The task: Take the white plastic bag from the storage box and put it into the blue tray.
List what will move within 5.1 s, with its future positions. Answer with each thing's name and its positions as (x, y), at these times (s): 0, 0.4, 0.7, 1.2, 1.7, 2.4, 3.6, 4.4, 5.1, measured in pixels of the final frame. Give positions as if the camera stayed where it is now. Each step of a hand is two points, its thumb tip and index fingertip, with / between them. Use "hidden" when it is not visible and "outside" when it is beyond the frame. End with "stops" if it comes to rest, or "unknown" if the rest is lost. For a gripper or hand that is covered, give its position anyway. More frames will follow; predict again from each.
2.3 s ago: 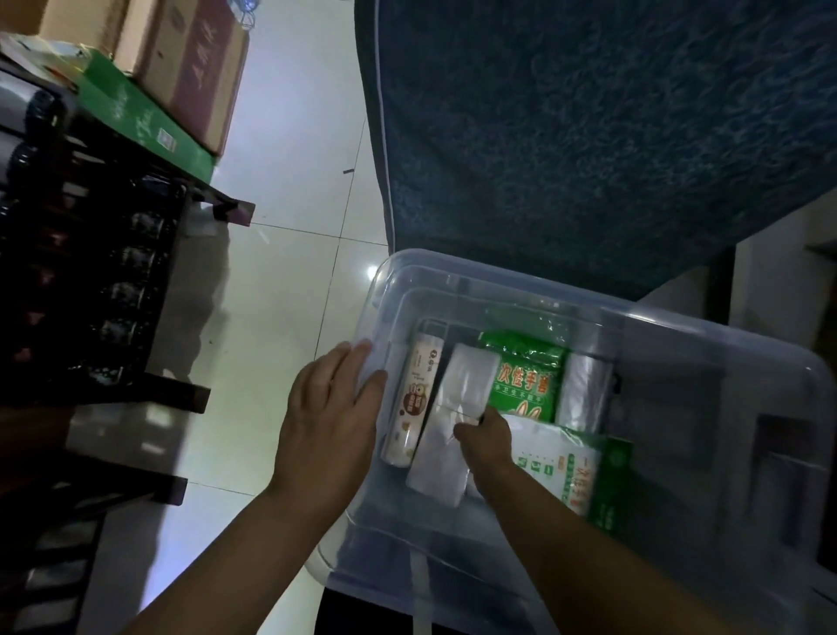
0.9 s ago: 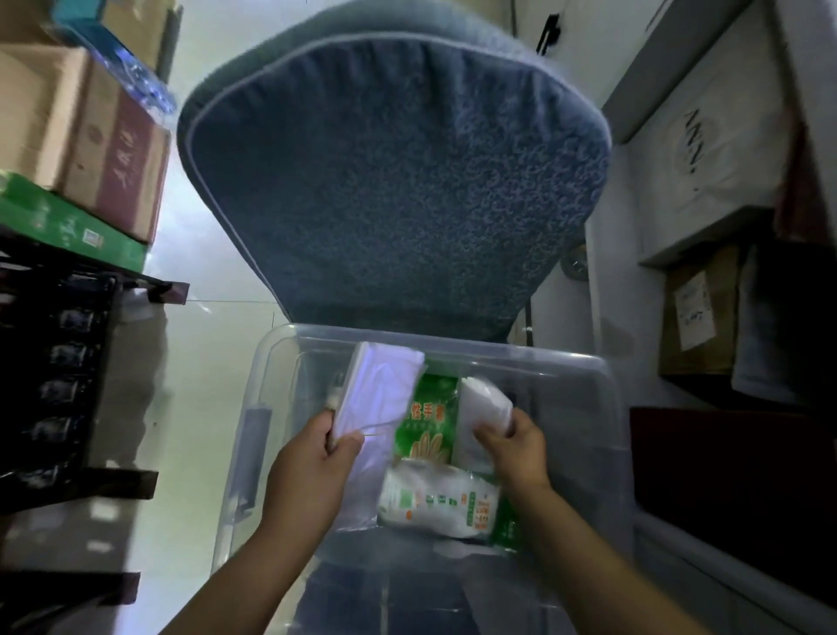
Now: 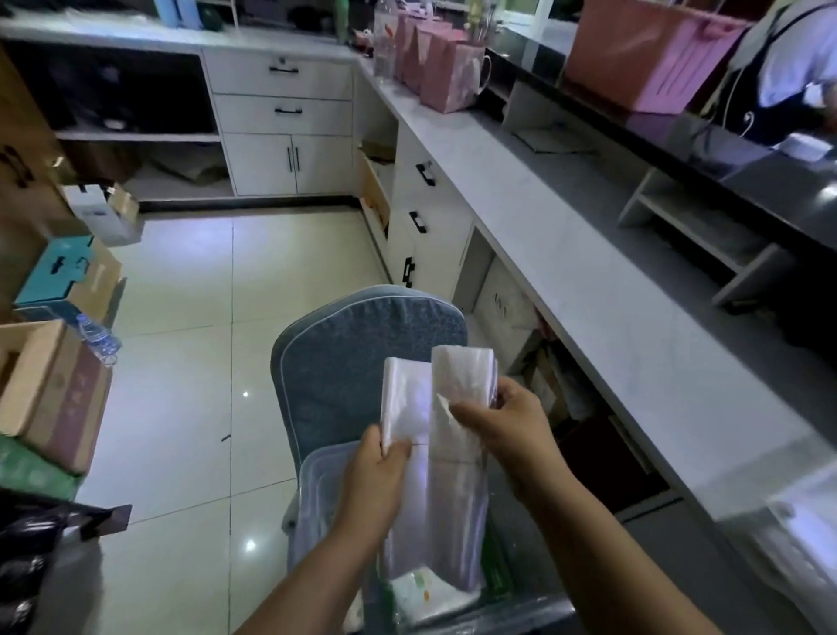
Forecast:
folded bundle of white plastic bags: (407, 458) (513, 508) (733, 609) outside outside outside outside outside outside
folded bundle of translucent white plastic bags: (459, 458) (544, 518) (720, 610) outside outside outside outside outside outside
left hand: (405, 435)/(407, 439) (543, 499)/(523, 465) (769, 633)/(723, 545) outside outside outside outside outside outside
right hand: (453, 410)/(456, 392) (555, 440)/(562, 426) (726, 519)/(740, 508) outside outside outside outside outside outside

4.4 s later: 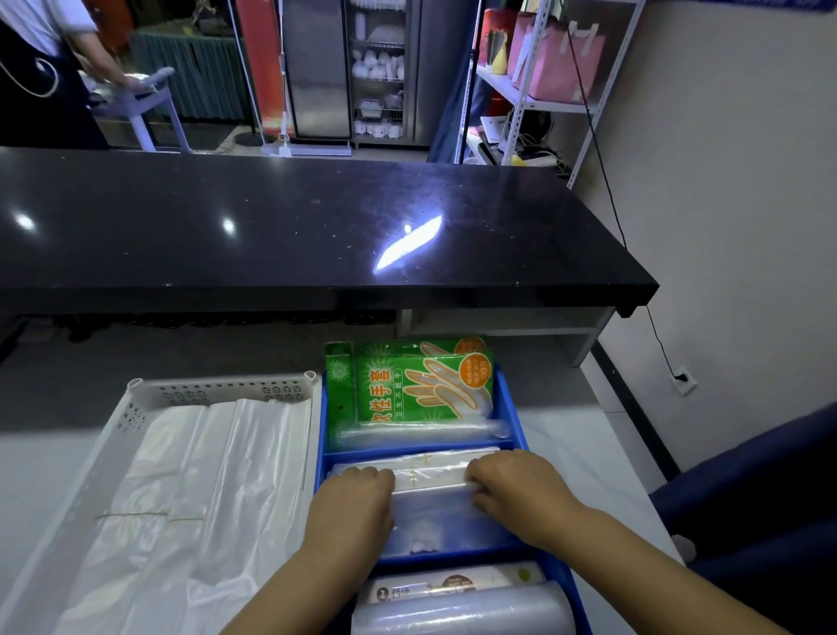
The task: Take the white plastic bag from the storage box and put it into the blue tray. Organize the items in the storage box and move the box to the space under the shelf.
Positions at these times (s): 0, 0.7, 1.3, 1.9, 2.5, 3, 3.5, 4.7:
folded bundle of white plastic bags: (425, 474) (395, 478) (426, 465) stops
folded bundle of translucent white plastic bags: (429, 498) (390, 504) (428, 488) stops
left hand: (379, 502)/(380, 496) outside outside unknown
right hand: (473, 490)/(469, 484) (434, 514)/(421, 502) outside unknown

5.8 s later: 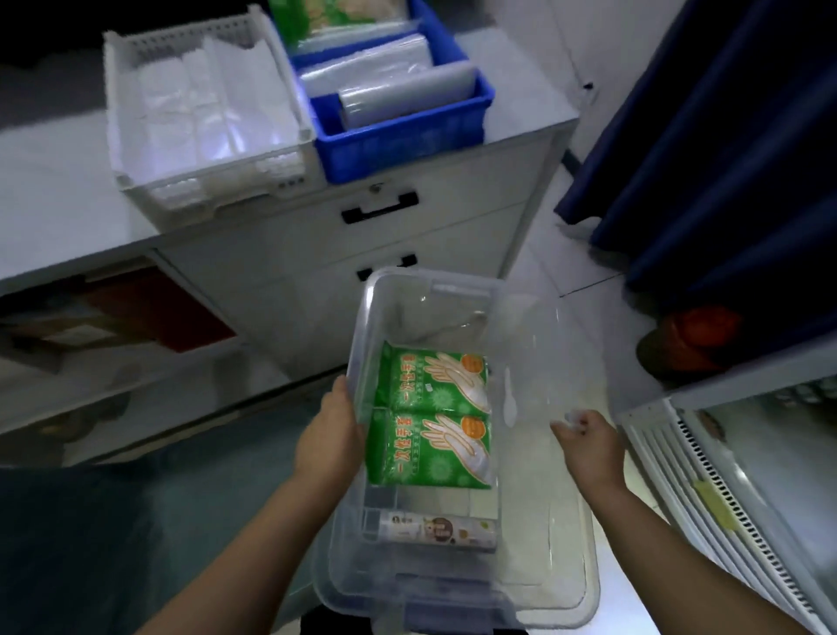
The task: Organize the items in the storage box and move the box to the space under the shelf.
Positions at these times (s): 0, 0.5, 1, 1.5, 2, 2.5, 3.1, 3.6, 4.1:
clear plastic storage box: (464, 445) (639, 379) (684, 228) (681, 133) (630, 59) (559, 5) outside outside outside
green and white disposable glove pack: (434, 381) (638, 309) (677, 159) (672, 77) (617, 17) outside outside outside outside
green disposable glove pack: (429, 449) (608, 381) (646, 234) (652, 145) (617, 77) (555, 27) outside outside outside
white roll with brown label: (438, 530) (605, 459) (638, 303) (654, 201) (639, 116) (577, 55) (521, 1) outside outside
left hand: (349, 418)/(343, 379) (565, 313)/(550, 304) (622, 147)/(616, 137) (633, 56)/(623, 50) (594, 7)/(584, 5) outside outside outside outside
right hand: (553, 426)/(564, 424) (789, 365)/(808, 363) (817, 193)/(828, 191) (791, 84)/(798, 85) outside outside outside outside outside

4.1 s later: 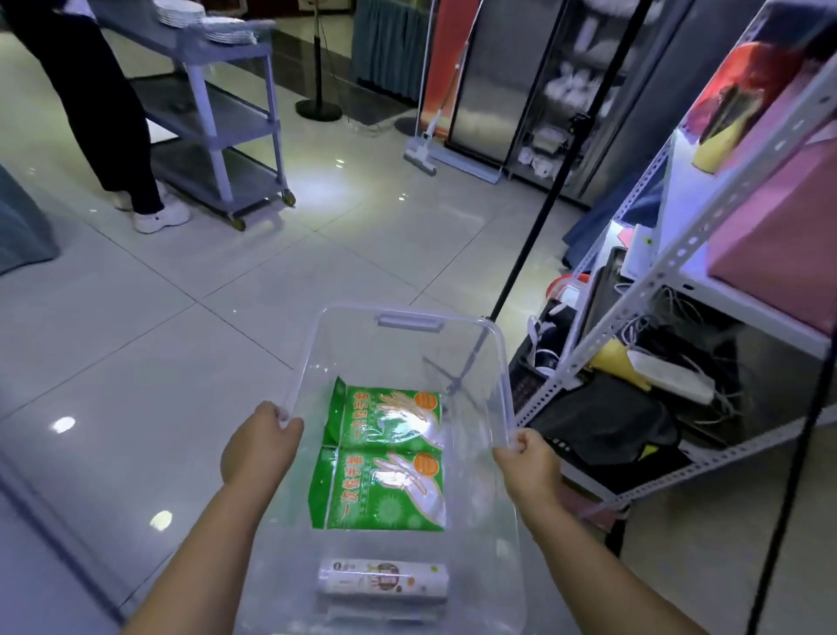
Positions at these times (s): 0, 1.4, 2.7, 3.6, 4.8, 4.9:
clear plastic storage box: (392, 471) (345, 190) (493, 173) (502, 272) stops
green and white disposable glove pack: (385, 416) (349, 204) (498, 201) (500, 284) (501, 291) (501, 291)
green disposable glove pack: (379, 488) (339, 186) (488, 171) (501, 274) stops
white roll with brown label: (383, 579) (335, 211) (474, 175) (496, 281) (504, 270) (504, 270)
left hand: (292, 418)/(282, 420) (304, 155)/(296, 154) (479, 154)/(476, 150) (480, 259)/(479, 258) (523, 240)/(522, 240) (519, 239)/(518, 238)
right hand: (497, 451)/(508, 454) (405, 194)/(406, 189) (524, 191)/(527, 191) (529, 289)/(533, 290) (576, 277)/(569, 287) (579, 278)/(569, 283)

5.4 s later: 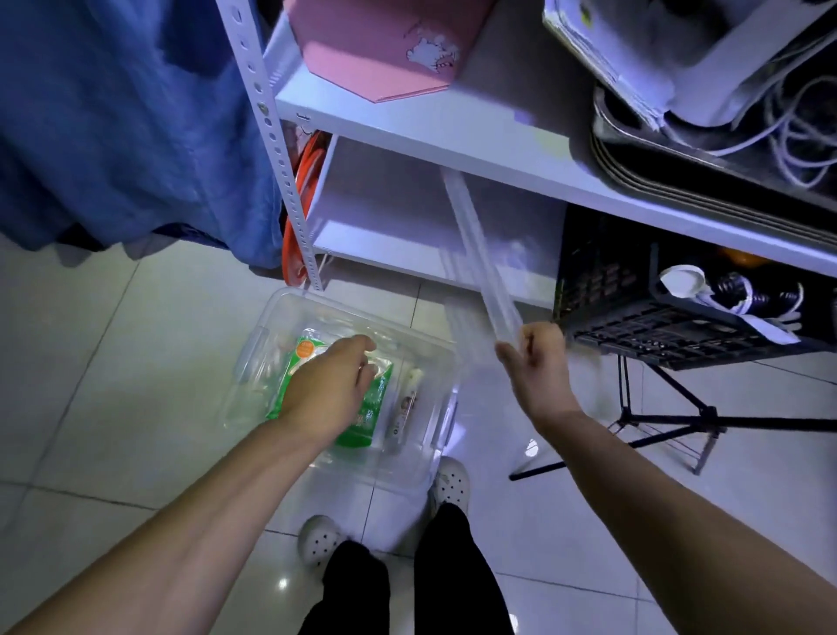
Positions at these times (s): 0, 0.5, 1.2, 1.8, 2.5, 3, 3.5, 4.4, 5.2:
clear plastic storage box: (347, 386) (347, 386) (347, 386) (358, 382) (363, 373) (366, 374) (364, 373) (393, 395) (457, 313)
clear plastic box lid: (481, 268) (380, 381) (346, 385) (358, 375) (363, 366) (366, 369) (364, 367) (393, 388) (464, 307)
green and white disposable glove pack: (299, 367) (299, 367) (299, 367) (299, 367) (299, 367) (299, 367) (322, 377) (332, 393) (407, 277)
green disposable glove pack: (366, 399) (366, 399) (366, 399) (366, 399) (366, 399) (366, 399) (357, 375) (385, 394) (455, 297)
white roll with brown label: (405, 406) (405, 406) (405, 406) (405, 406) (405, 406) (405, 406) (383, 369) (425, 390) hidden
left hand: (368, 360)/(371, 338) (344, 440)/(351, 420) (309, 483)/(326, 473) (350, 460)/(356, 447) (356, 435)/(362, 408) (348, 431)/(354, 403) (280, 373)/(264, 378) (273, 373)/(268, 373) (364, 194)/(364, 171)
right hand: (498, 346)/(520, 351) (449, 473)/(453, 449) (449, 444)/(453, 444) (448, 399)/(456, 400) (454, 390)/(455, 396) (459, 389)/(462, 399) (461, 378)/(467, 379) (489, 396)/(492, 409) (551, 372)/(540, 386)

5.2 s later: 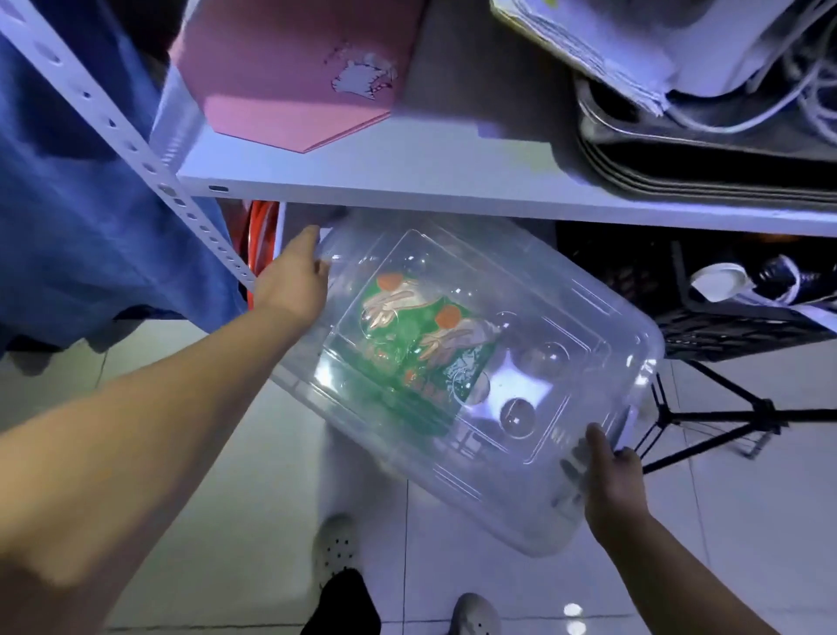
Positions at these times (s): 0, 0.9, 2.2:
clear plastic storage box: (458, 373) (403, 294) (358, 263)
clear plastic box lid: (464, 367) (408, 274) (358, 235)
green disposable glove pack: (451, 360) (335, 249) hidden
left hand: (317, 257)/(313, 228) (338, 354)/(327, 365) (267, 252)/(265, 261)
right hand: (585, 424)/(574, 438) (429, 349)/(411, 362) (460, 407)/(446, 396)

